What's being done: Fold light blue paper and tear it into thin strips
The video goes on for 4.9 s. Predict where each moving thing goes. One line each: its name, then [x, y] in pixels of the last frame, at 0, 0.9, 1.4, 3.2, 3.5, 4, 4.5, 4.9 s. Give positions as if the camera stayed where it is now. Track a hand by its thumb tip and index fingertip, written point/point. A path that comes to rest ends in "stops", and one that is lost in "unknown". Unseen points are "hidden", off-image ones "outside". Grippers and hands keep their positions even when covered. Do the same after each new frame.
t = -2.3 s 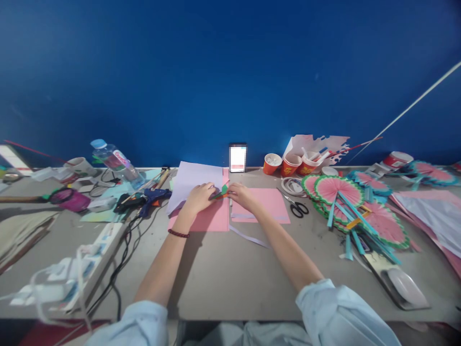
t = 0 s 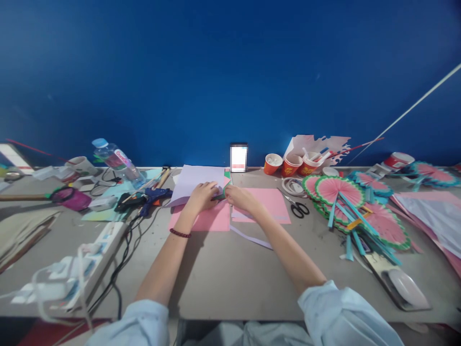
light blue paper sheet: hidden hidden hidden [242, 202] [242, 199] [269, 221] [264, 226] [259, 219]
thin lavender paper strip: [250, 238] [250, 238] [250, 238] hidden [278, 252] [273, 261] [265, 260] [265, 260]
right hand: [228, 194]/[226, 198] [227, 199]/[222, 203] [227, 197]/[223, 199] [263, 174]/[258, 171] [266, 177]/[258, 170] [286, 203]/[277, 196] [287, 212]/[283, 203] [303, 209]/[295, 204]

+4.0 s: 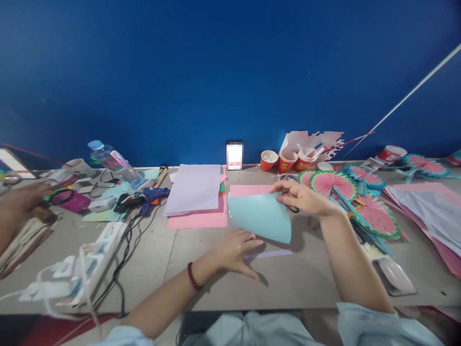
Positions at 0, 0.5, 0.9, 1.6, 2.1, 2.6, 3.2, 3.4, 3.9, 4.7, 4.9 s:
light blue paper sheet: [261, 216] [259, 221] [253, 214] [254, 213] [257, 214] [282, 204] [269, 270] stops
left hand: [258, 277]/[260, 246] [244, 221]/[242, 225] [237, 216]/[237, 216] [237, 214]/[235, 220] [240, 222]/[240, 228] [239, 226]/[244, 214] [241, 229]/[247, 218] [241, 230]/[247, 219] stops
right hand: [276, 198]/[269, 192] [279, 207]/[276, 199] [296, 203]/[288, 199] [282, 204]/[277, 206] [277, 203]/[277, 210] [300, 193]/[297, 198] [282, 218]/[280, 220] [290, 217]/[283, 213] [288, 217]/[281, 214] stops

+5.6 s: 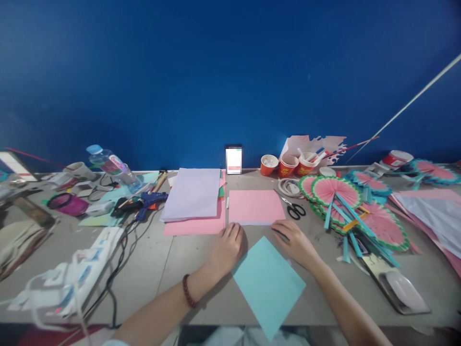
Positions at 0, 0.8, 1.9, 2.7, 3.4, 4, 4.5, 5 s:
light blue paper sheet: [268, 284] [268, 284] [271, 268] [265, 249] [265, 250] [265, 250] [262, 234] [253, 237]
left hand: [240, 241]/[244, 230] [240, 241]/[244, 230] [233, 228]/[239, 219] [231, 223]/[234, 216] [235, 231]/[240, 226] [235, 234]/[242, 223] [233, 224]/[236, 216] [237, 227]/[233, 217]
right hand: [277, 232]/[271, 228] [274, 240]/[271, 234] [275, 233]/[271, 227] [278, 228]/[277, 221] [279, 229]/[278, 221] [278, 229]/[278, 221] [285, 222]/[286, 215] [275, 217]/[276, 216]

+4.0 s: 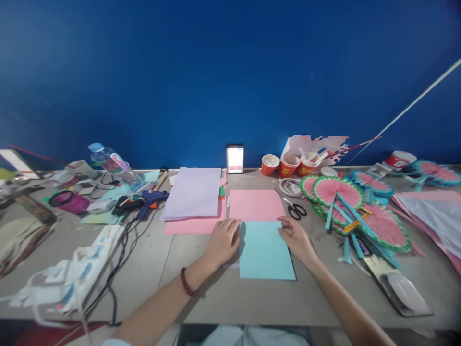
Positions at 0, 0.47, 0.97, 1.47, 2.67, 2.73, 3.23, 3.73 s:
light blue paper sheet: [265, 250] [263, 234] [253, 237] [252, 214] [243, 213] [241, 212] [236, 205] [239, 208]
left hand: [236, 234]/[243, 223] [233, 224]/[236, 215] [237, 226]/[234, 216] unknown
right hand: [279, 229]/[278, 221] [286, 222]/[287, 214] [276, 216]/[277, 216] [280, 218]/[282, 219] [272, 224]/[271, 224] [275, 222]/[273, 221] [298, 217]/[296, 212] [279, 220]/[275, 215]

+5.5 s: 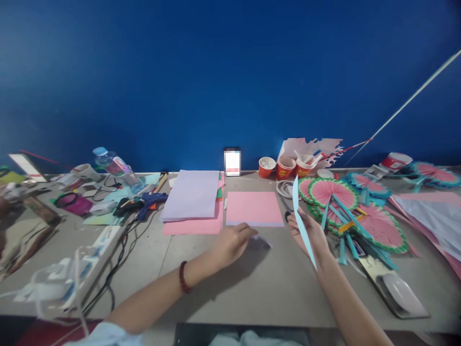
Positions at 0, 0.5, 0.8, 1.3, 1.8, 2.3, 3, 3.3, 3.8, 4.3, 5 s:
light blue paper sheet: hidden hidden hidden [293, 223] [292, 223] [263, 244] [250, 251] stops
thin lavender paper strip: [259, 238] [262, 190] [258, 191] [258, 191] [248, 184] stops
pink paper sheet: [254, 209] [254, 209] [254, 209] [254, 209] [255, 204] [256, 196] [251, 197] stops
left hand: [246, 236]/[257, 233] [258, 191]/[263, 183] [254, 192]/[258, 188] [255, 197]/[256, 193] [259, 217]/[255, 200] [250, 194]/[253, 191] [237, 226]/[243, 226] [236, 226]/[240, 225] [236, 227]/[237, 233] [240, 232]/[246, 227] [253, 244]/[258, 229]

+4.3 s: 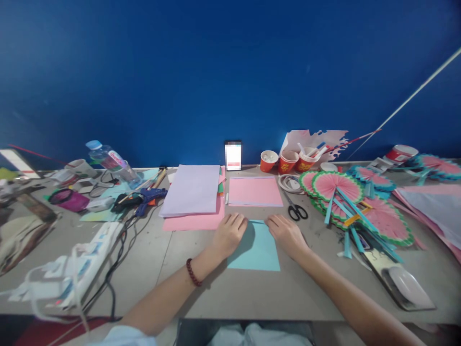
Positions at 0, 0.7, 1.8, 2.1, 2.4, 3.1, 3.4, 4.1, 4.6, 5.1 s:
left hand: [243, 227]/[249, 221] [257, 239]/[262, 223] [258, 239]/[262, 223] [257, 240]/[262, 225] [258, 240]/[263, 224] [257, 240]/[262, 223] [257, 240]/[262, 224] [258, 240]/[262, 225] [257, 239]/[263, 227] [258, 239]/[258, 226]
right hand: [272, 224]/[267, 225] [272, 232]/[264, 225] [277, 231]/[270, 221] [281, 232]/[270, 221] [280, 233]/[270, 221] [280, 231]/[268, 222] [284, 226]/[273, 217] [279, 230]/[268, 222] [266, 237]/[259, 223] [266, 237]/[260, 225]

